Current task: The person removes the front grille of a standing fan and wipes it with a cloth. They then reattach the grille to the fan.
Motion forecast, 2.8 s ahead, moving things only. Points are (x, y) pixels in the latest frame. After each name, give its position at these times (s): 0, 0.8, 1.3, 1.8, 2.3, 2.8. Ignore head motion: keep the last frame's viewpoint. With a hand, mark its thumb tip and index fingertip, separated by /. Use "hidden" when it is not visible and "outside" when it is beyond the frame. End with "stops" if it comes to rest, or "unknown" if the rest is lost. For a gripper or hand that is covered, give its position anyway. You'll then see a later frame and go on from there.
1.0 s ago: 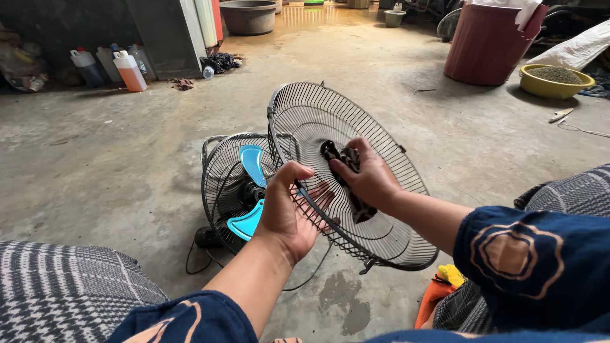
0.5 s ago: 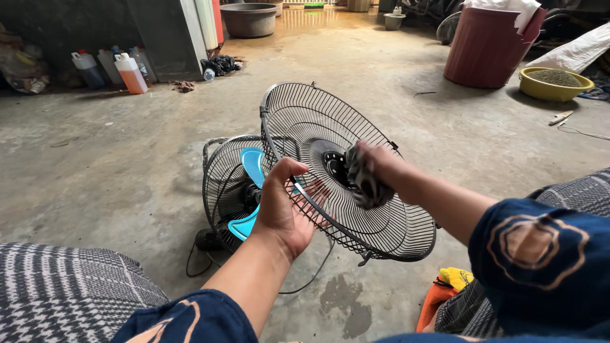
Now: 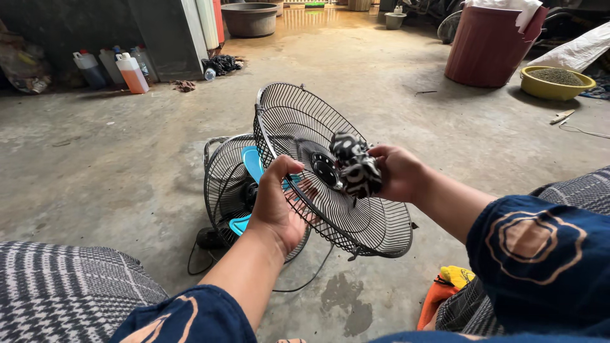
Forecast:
black wire fan grille: (331, 172) (334, 174) (333, 175) (328, 177) (327, 179) (341, 180)
black and white patterned cloth: (356, 166) (351, 182) (350, 186) (352, 193) (336, 186) (344, 181)
left hand: (296, 163)/(302, 165) (299, 164)/(307, 165) (299, 164)/(307, 164) (293, 166)/(299, 168) (295, 167)/(301, 169) (307, 172)/(310, 175)
right hand: (369, 150)/(350, 159) (348, 157)/(351, 167) (355, 171)/(337, 172) (357, 204)/(349, 188) (335, 206)/(332, 166) (353, 187)/(331, 159)

